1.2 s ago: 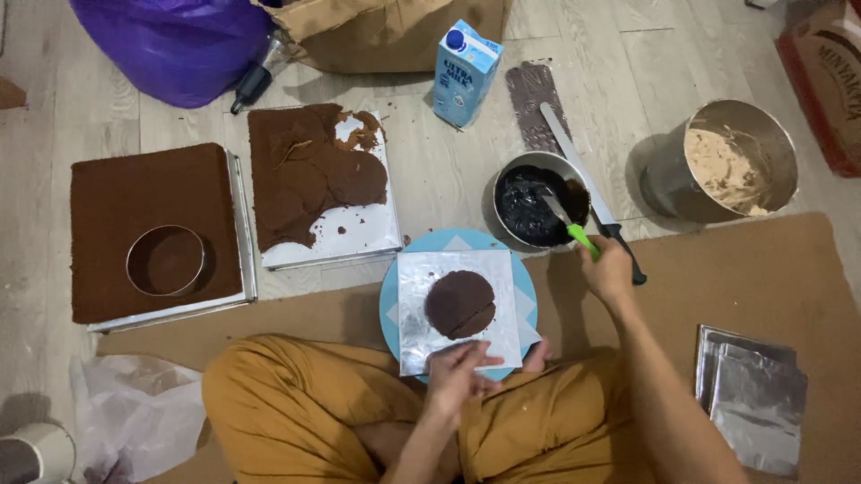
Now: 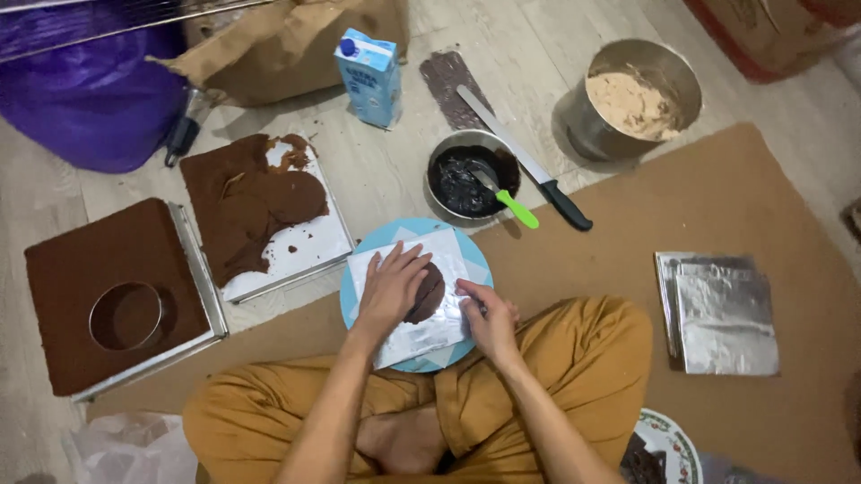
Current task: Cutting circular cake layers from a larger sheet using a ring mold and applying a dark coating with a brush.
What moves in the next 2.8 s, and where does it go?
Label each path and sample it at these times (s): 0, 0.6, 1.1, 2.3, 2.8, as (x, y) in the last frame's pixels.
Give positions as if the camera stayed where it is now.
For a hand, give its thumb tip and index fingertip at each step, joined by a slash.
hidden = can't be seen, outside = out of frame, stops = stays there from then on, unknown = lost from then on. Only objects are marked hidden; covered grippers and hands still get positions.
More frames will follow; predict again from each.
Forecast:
green-handled spoon: (503, 196) (503, 196) (503, 196) (509, 210) (557, 237)
left hand: (425, 271)/(432, 256) (440, 253)/(433, 236) (434, 259)/(423, 232) (327, 339)/(317, 324) (323, 338)/(313, 321)
right hand: (466, 299)/(458, 280) (466, 304)/(457, 282) (463, 303)/(451, 279) (529, 217)/(530, 231) (586, 246)/(584, 250)

